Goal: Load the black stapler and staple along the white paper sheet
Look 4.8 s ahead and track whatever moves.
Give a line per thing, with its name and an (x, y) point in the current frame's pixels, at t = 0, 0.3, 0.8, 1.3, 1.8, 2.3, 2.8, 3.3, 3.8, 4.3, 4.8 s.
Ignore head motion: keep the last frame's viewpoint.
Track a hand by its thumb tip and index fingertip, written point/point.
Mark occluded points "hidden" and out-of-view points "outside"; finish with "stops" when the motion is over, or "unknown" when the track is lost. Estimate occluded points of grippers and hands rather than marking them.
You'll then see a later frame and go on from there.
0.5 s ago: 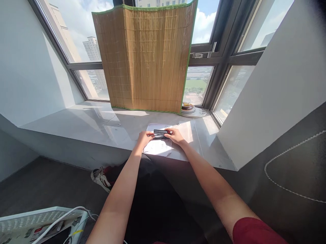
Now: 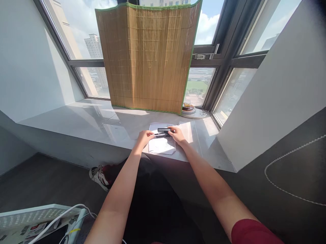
black stapler: (164, 132) (164, 132) (163, 134) (162, 132) (166, 132) (166, 132) (174, 134) (184, 141) (181, 143) (179, 145) (177, 144)
left hand: (154, 136)/(154, 135) (155, 135)/(157, 133) (158, 137)/(158, 134) (156, 137)/(156, 135) (159, 135)/(161, 133) (163, 137)/(163, 134) (163, 138)/(163, 135) (174, 146)/(175, 141) (178, 146)/(178, 141) (180, 149)/(179, 142) (180, 148)/(176, 138)
right hand: (168, 132)/(167, 129) (169, 130)/(168, 128) (167, 131)/(167, 129) (163, 135)/(165, 132) (175, 126)/(176, 127) (175, 123)/(172, 126) (178, 135)/(174, 130) (192, 143)/(186, 136) (188, 143)/(182, 138) (188, 144)/(181, 139) (187, 144)/(178, 138)

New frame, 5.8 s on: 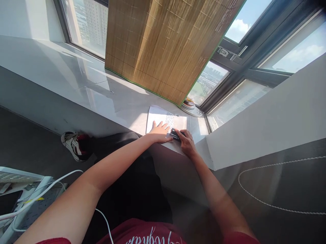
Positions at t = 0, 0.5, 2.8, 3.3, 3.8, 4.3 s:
black stapler: (175, 135) (175, 135) (147, 108) (147, 108) (169, 120) (167, 123)
white paper sheet: (160, 122) (160, 122) hidden (162, 130) stops
left hand: (173, 139)/(171, 129) (173, 139)/(172, 129) (161, 122)/(163, 126) (149, 121)/(152, 118) (154, 122)/(153, 117) (151, 123)/(153, 118)

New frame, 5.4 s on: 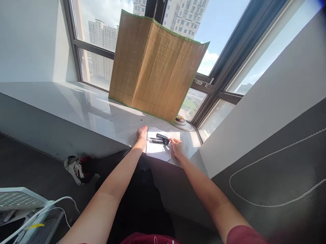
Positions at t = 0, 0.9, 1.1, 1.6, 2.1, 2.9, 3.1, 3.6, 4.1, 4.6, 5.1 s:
black stapler: (161, 140) (154, 134) (157, 134) (160, 138) stops
right hand: (170, 138)/(171, 144) (160, 138)/(153, 137) (162, 137)/(158, 134) (159, 138)/(162, 137) (150, 130)/(149, 129) (183, 140)/(182, 140) (183, 142)/(183, 142) (182, 141)/(182, 142) (182, 140)/(181, 141) (182, 140)/(181, 141) (163, 140)/(163, 136)

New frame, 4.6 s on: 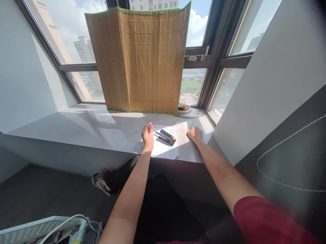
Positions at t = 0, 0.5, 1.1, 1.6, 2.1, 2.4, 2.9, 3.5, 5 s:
black stapler: (167, 138) (167, 137) (169, 133) (171, 134) (170, 133) (170, 133) (171, 133) (171, 133) (174, 133)
left hand: (152, 126)/(152, 124) (156, 132)/(158, 132) (160, 135)/(161, 134) (160, 136)/(162, 135) (161, 136)/(163, 137) (160, 134)/(161, 135) (163, 135)/(163, 135) (157, 133)/(161, 133) (160, 135)/(161, 133)
right hand: (191, 130)/(190, 131) (169, 137)/(168, 133) (170, 134)/(168, 130) (172, 133)/(170, 130) (173, 133)/(171, 130) (173, 133)/(172, 130) (173, 133)/(171, 130) (173, 133)/(171, 130) (176, 132)/(174, 129)

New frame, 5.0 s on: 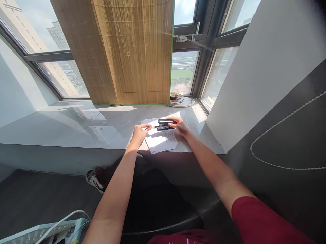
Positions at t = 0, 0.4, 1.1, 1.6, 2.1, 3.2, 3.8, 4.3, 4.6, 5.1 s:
black stapler: (166, 125) (160, 125) (171, 125) (177, 133) (175, 134) (172, 134) (173, 135) (175, 133) (182, 130) (158, 125)
left hand: (151, 129)/(152, 126) (149, 127)/(151, 123) (147, 131)/(151, 130) (168, 142)/(167, 136) (170, 142)/(165, 130) (171, 143)/(165, 131) (170, 142)/(164, 131) (170, 143)/(164, 132) (165, 138)/(164, 133) (144, 131)/(147, 128)
right hand: (167, 124)/(165, 121) (162, 126)/(160, 122) (170, 127)/(169, 122) (177, 135)/(173, 130) (176, 135)/(170, 130) (175, 136)/(167, 131) (175, 137)/(166, 133) (177, 136)/(170, 129) (180, 133)/(182, 130) (158, 129)/(160, 128)

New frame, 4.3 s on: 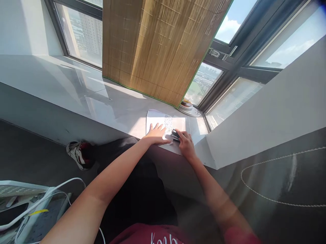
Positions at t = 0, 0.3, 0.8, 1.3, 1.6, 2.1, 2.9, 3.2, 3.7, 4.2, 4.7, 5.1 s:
black stapler: (176, 136) (183, 135) (162, 122) (162, 126) (162, 126) (162, 126) (162, 126) (162, 126) (162, 126) (163, 125) (166, 124) (166, 124)
white paper sheet: (159, 124) (159, 124) (159, 124) (178, 135) (177, 137) (169, 134) (159, 131) stops
left hand: (171, 142)/(168, 131) (167, 137)/(167, 131) (150, 122)/(154, 120) (151, 121)/(156, 120) (152, 121)/(156, 121) (150, 118)/(152, 119) (145, 118)/(150, 115) (150, 123)/(151, 118) stops
right hand: (180, 139)/(175, 130) (183, 137)/(184, 135) (163, 126)/(166, 126) (187, 122)/(188, 126) (178, 120)/(180, 122) unknown

